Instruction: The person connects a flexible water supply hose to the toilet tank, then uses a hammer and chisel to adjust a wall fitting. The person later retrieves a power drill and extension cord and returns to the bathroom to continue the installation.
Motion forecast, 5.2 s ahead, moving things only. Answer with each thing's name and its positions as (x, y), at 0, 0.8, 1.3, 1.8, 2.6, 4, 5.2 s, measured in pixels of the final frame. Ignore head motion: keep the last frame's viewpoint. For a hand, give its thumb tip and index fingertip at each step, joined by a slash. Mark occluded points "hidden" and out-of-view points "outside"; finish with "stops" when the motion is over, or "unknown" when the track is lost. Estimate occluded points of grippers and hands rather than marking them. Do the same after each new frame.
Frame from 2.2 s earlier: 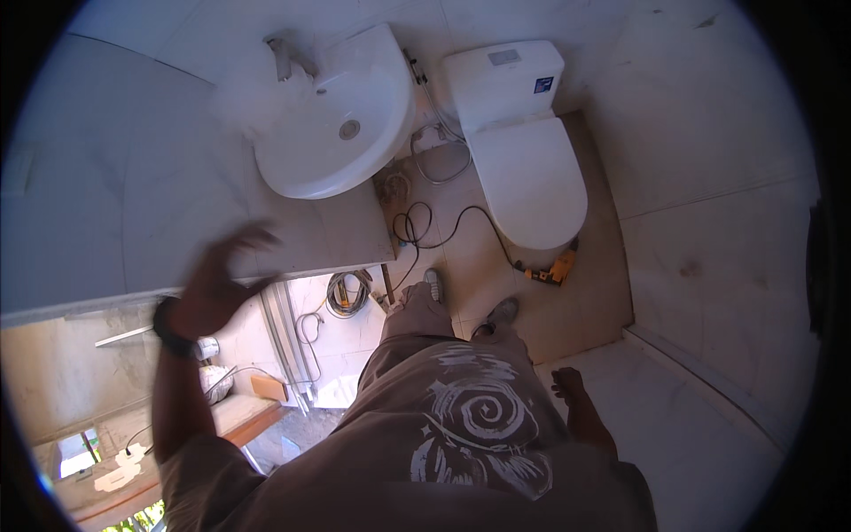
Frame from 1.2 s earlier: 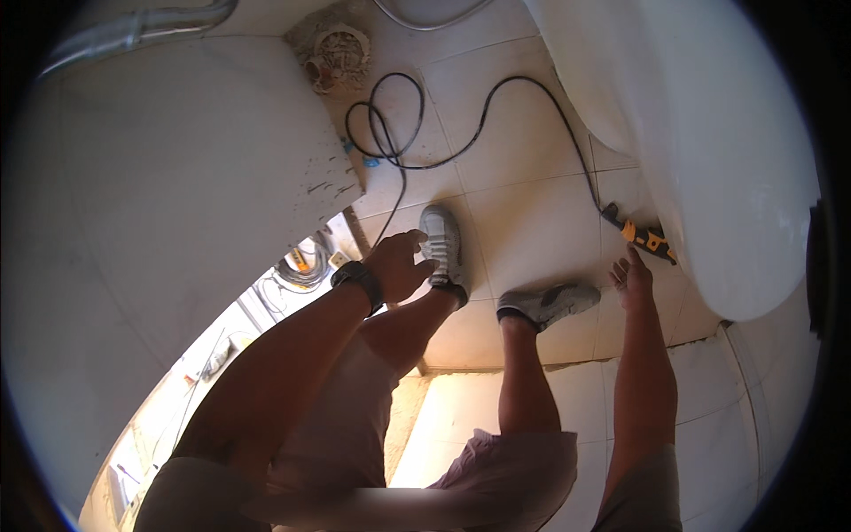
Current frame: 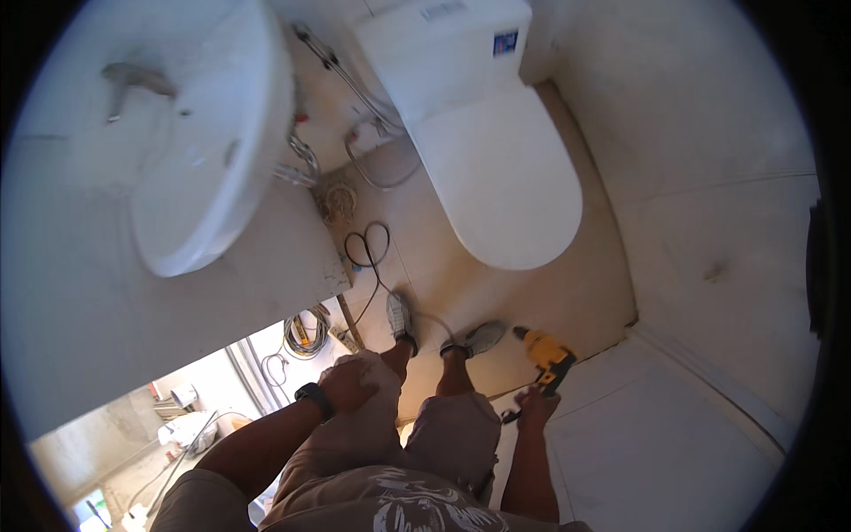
yellow corded power drill: (547, 355) (246, 444) (202, 490) outside (200, 514) outside (161, 441)
left hand: (381, 388)/(374, 363) (226, 420)/(246, 416) (166, 496)/(174, 468) unknown
right hand: (535, 384)/(542, 385) (283, 481)/(260, 457) (280, 465)/(261, 445) (410, 368)/(405, 362) (250, 437)/(267, 428) (271, 422)/(272, 390) (178, 468)/(180, 445)

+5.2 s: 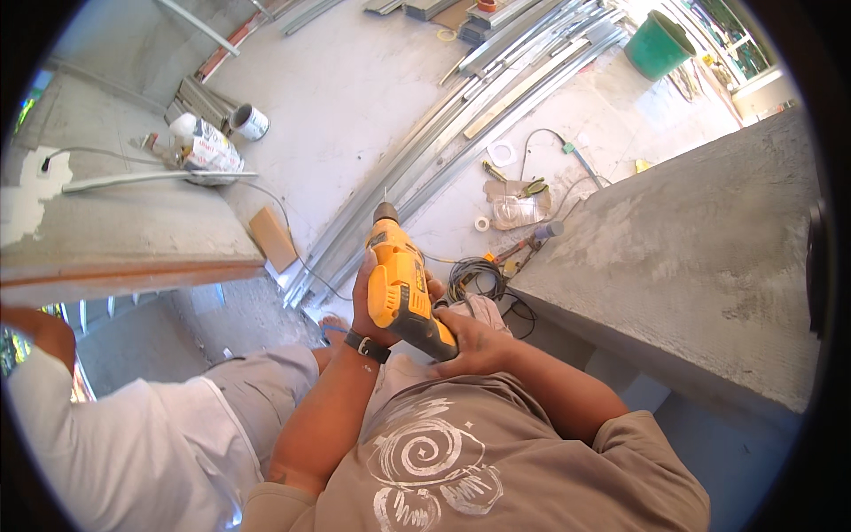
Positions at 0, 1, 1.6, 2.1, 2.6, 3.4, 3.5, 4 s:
yellow corded power drill: (402, 283) (456, 209) stops
coiled grey extension cord with power strip: (476, 281) (476, 281) (476, 281) (476, 281) (474, 281) (473, 296) (470, 291) (445, 252)
left hand: (361, 252)/(415, 258) (389, 289)/(384, 290) (392, 283)/(386, 284) (442, 286)/(437, 282) (456, 282)/(452, 290) (425, 286)/(419, 286) (415, 289)/(409, 289) (387, 295)/(381, 294)
right hand: (435, 370)/(426, 321) (469, 243)/(471, 230) (490, 333)/(496, 329) (477, 315)/(479, 322) (477, 307)/(478, 314) (492, 290)/(500, 285) (488, 291)/(495, 285) (443, 268)/(450, 258)

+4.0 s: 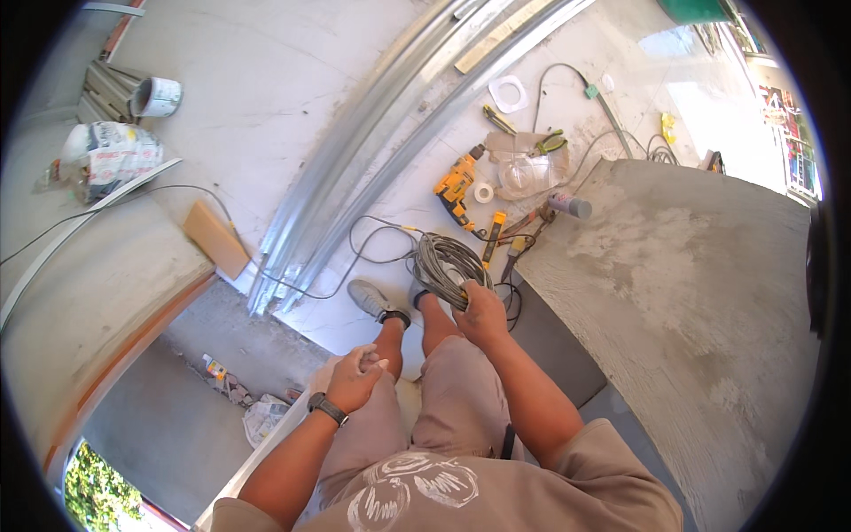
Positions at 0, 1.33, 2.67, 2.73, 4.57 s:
coiled grey extension cord with power strip: (449, 269) (176, 508) hidden hidden hidden
left hand: (383, 365)/(372, 349) (179, 527)/outside (131, 486)/(133, 483) (122, 511)/(124, 508) unknown
right hand: (453, 307)/(462, 290) (54, 389)/(50, 343) unknown

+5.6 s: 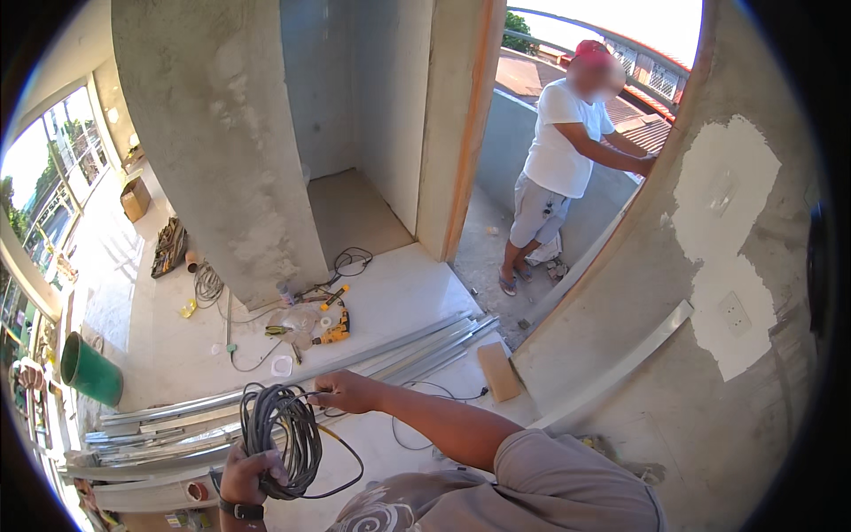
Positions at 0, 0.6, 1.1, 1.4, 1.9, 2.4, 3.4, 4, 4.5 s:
coiled grey extension cord with power strip: (281, 439) (187, 441) (212, 466) (279, 448) (317, 447) (221, 457) (283, 439) (324, 431) (265, 445)
left hand: (267, 448)/(270, 444) (147, 439)/(159, 438) (216, 459)/(222, 464) (284, 467)/(287, 457) (325, 465)/(323, 458) (180, 485)/(192, 478) (302, 459)/(300, 455) (325, 450)/(322, 439) (287, 485)/(278, 474)
right hand: (308, 404)/(319, 399) (390, 391)/(394, 387) (385, 451)/(381, 445) (317, 446)/(308, 436) (306, 410)/(297, 403) (430, 359)/(430, 355) (338, 475)/(341, 467) (355, 373)/(350, 366) (468, 298)/(469, 291)

